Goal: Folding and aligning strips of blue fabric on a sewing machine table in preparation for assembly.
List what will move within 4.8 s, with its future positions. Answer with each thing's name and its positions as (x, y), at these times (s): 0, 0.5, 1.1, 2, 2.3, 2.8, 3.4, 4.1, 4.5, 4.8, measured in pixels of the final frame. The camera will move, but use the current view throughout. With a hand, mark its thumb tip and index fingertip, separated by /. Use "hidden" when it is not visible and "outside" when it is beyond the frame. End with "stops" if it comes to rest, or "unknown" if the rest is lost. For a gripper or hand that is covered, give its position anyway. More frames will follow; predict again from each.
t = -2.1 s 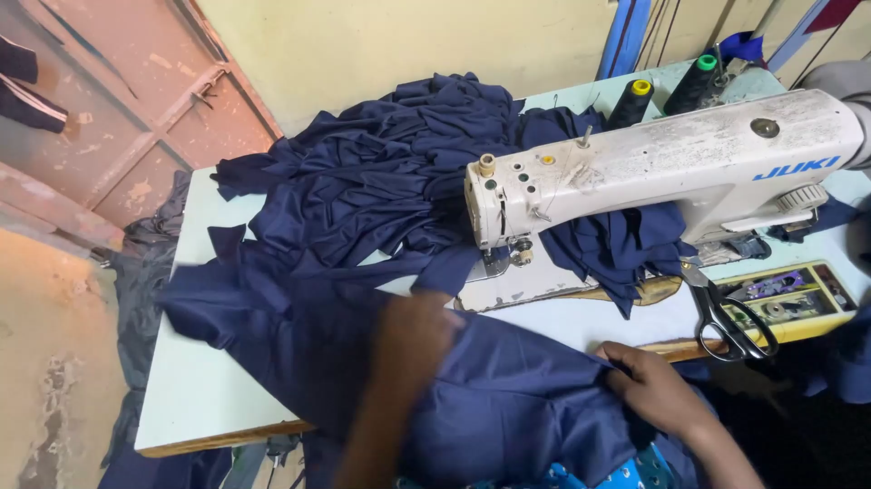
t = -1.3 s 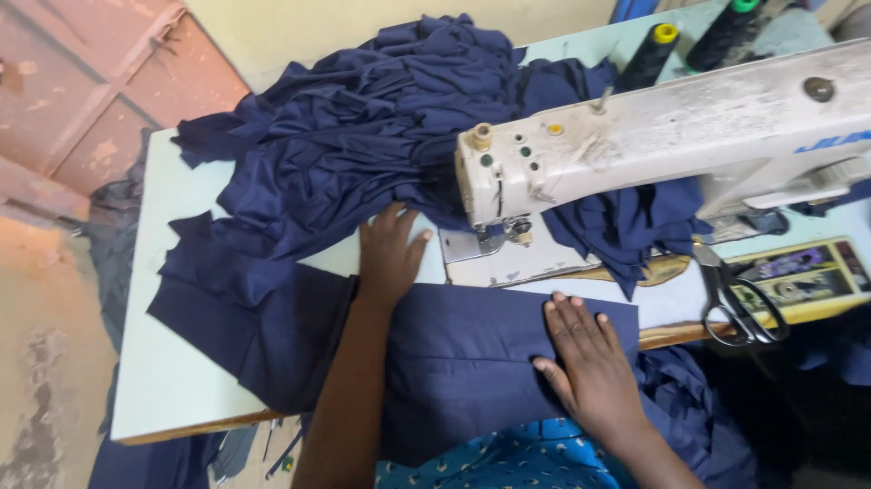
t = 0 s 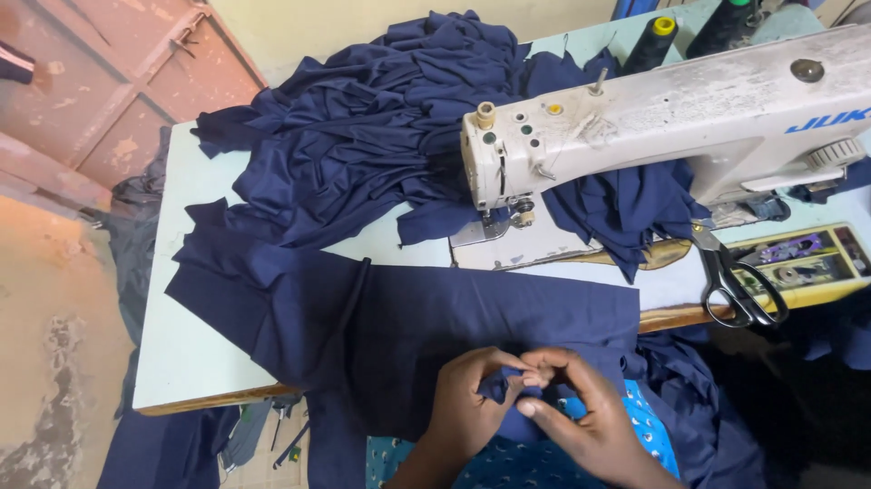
navy fabric panel: (395, 333) (395, 333) (395, 333) (395, 333) (395, 333) (365, 307) (376, 289) (380, 294) (381, 290) (384, 276)
small navy fabric piece: (517, 401) (497, 408) (486, 338) (489, 298) (491, 303) (487, 287) (493, 278) (500, 283) (499, 278) (504, 270)
left hand: (529, 369)/(529, 376) (394, 333)/(484, 365) (427, 297)/(427, 313) (458, 279)/(448, 273) (457, 280)/(448, 273) (458, 258)/(453, 252) (472, 236)/(471, 228) (490, 274)/(478, 246) (493, 263)/(485, 234) (496, 253)/(493, 226)
right hand: (525, 401)/(527, 359) (532, 383)/(533, 385) (556, 349)/(560, 352) (550, 278)/(556, 277) (559, 270)/(563, 269) (555, 283)/(561, 272) (553, 284)/(568, 279) (548, 283)/(564, 275) (558, 281)/(571, 272) (691, 226)/(694, 205)

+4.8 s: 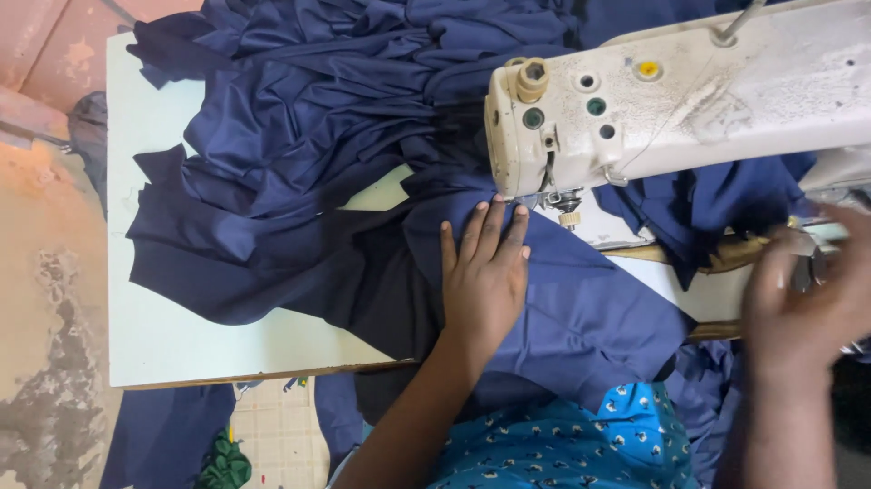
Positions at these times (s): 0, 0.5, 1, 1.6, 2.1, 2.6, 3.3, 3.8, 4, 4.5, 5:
navy fabric panel: (381, 278) (381, 272) (379, 273) (372, 230) (377, 249) (384, 253) (364, 237) (343, 234) (334, 238) (316, 242) (287, 247)
small navy fabric piece: (533, 272) (536, 268) (533, 268) (483, 265) (477, 250) (486, 251) (465, 193) (449, 179) (449, 178) hidden hidden
left hand: (525, 248)/(524, 212) (522, 238)/(525, 205) (519, 238)/(525, 204) (476, 218)/(511, 208) (493, 292)/(518, 290) (501, 325)/(530, 301) (496, 227)/(523, 206) (510, 239)/(516, 211) (525, 240)/(514, 211) (492, 198)/(499, 195) (466, 148)/(438, 151)
right hand: (806, 238)/(819, 210) (847, 242)/(857, 203) (854, 244)/outside (510, 330)/(529, 318) (533, 371)/(537, 326) (535, 381)/(535, 331) (533, 286)/(521, 247) (553, 215)/(567, 232) (556, 208)/(574, 215) (838, 204)/(857, 201) (718, 332)/(701, 319)

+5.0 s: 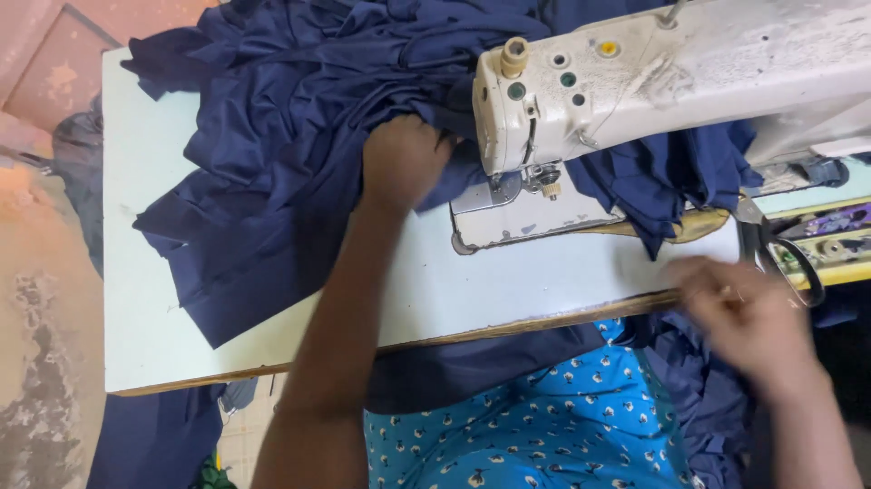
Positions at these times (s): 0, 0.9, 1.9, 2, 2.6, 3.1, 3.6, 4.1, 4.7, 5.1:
navy fabric panel: (293, 231) (248, 259) stops
long navy fabric panel: hidden outside (441, 332) (460, 310) (476, 306) (514, 381) (504, 402) (504, 345) (454, 321) (454, 321)
small navy fabric piece: hidden hidden hidden hidden hidden hidden hidden hidden (669, 219) (532, 326)
left hand: (454, 139)/(429, 143) outside (137, 17)/outside (137, 72)/(50, 80) (469, 263)/(479, 242) (519, 397)/(506, 401) (363, 342)/(364, 319) (503, 217)/(487, 172) (591, 280)/(622, 270) (524, 269)/(546, 248)
right hand: (690, 288)/(674, 279) (796, 444)/(769, 381) (549, 450)/(535, 418) (598, 411)/(591, 374) (518, 266)/(496, 251) (568, 292)/(533, 270) (642, 308)/(643, 307) (565, 408)/(568, 395) (678, 278)/(682, 258) (610, 458)/(603, 444)

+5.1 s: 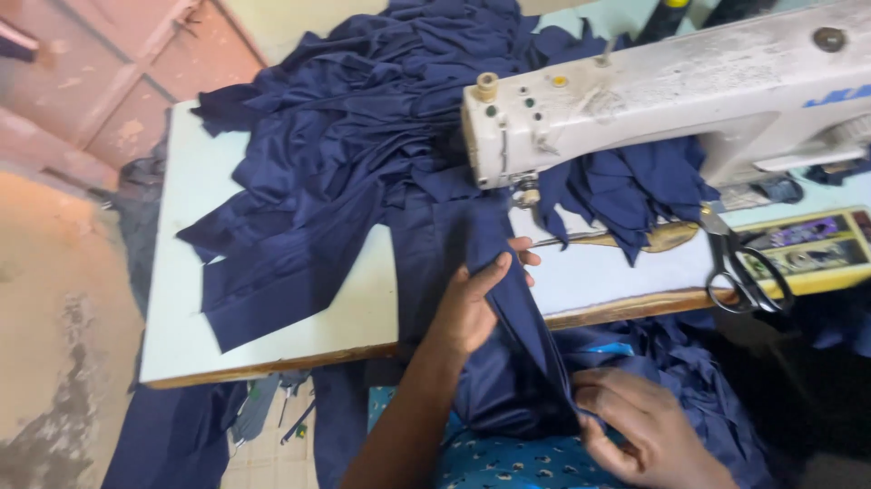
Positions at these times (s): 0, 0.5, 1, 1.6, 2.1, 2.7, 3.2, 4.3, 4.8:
long navy fabric panel: (433, 285) (433, 285) (433, 285) (431, 278) (428, 281) (429, 282) (438, 286) (514, 314) (514, 281)
small navy fabric piece: (514, 306) (456, 346) (468, 334) (497, 333) (497, 350) (504, 347) (506, 361) (534, 288) (532, 257)
left hand: (506, 258)/(527, 245) (471, 324)/(483, 291) (464, 292)/(461, 285) (492, 271)/(494, 269) (500, 282)/(502, 272) (494, 270)/(509, 261) (518, 291)/(526, 280) (518, 270)/(516, 237) (510, 239)/(504, 206)
right hand: (581, 415)/(576, 406) (568, 367)/(559, 333) (483, 354)/(503, 363) (514, 360)/(503, 358) (521, 360)/(524, 349) (529, 362)/(526, 371) (530, 368)/(533, 371) (588, 284)/(578, 276) (773, 217)/(784, 259)

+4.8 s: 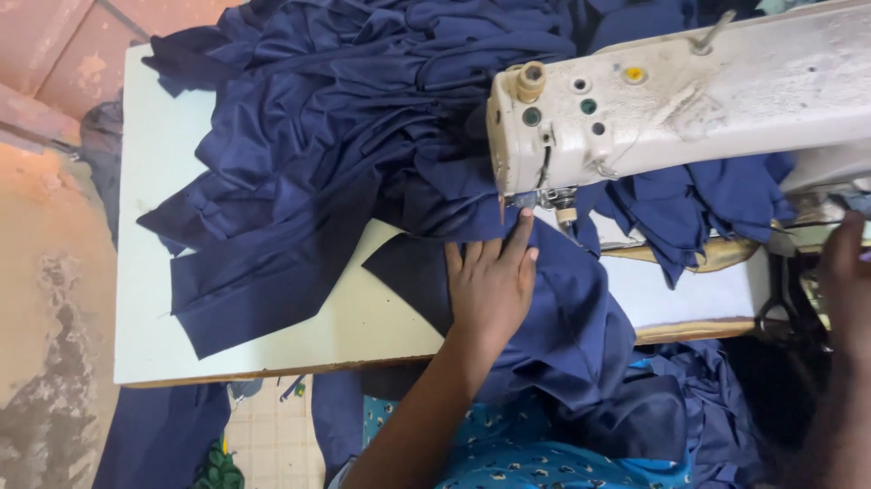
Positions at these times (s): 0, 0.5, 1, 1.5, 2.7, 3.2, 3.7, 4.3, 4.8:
long navy fabric panel: (538, 319) (535, 313) (530, 319) (506, 312) (456, 272) (445, 269) (445, 274) (484, 292) (486, 289)
small navy fabric piece: (558, 278) (557, 275) (553, 278) (519, 286) (501, 272) (497, 248) (485, 196) (462, 149) (463, 147)
left hand: (532, 253)/(528, 213) (524, 241)/(524, 201) (516, 242)/(522, 201) (494, 239)/(523, 208) (521, 314)/(525, 307) (529, 307)/(531, 275) (514, 239)/(523, 214) (480, 196)/(503, 206) (482, 192)/(507, 203)
right hand: (837, 222)/(839, 273) (824, 239)/(826, 201) (839, 243)/(835, 204) (849, 182)/(837, 186) (525, 403)/(525, 368) (527, 395)/(526, 350) (527, 337)/(520, 300) (840, 222)/outside unknown

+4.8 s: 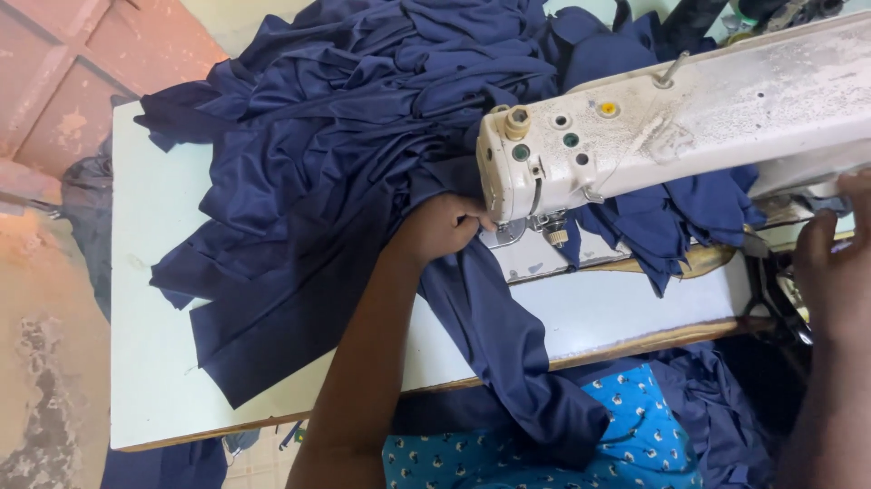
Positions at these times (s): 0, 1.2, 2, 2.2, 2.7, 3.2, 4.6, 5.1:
long navy fabric strip: hidden (413, 420) outside outside outside (395, 349) (450, 331) (467, 389)
left hand: (471, 219)/(496, 228) (525, 430)/(522, 401) outside outside outside/(245, 457) outside (568, 387)/(566, 391) (584, 443)/(580, 439)

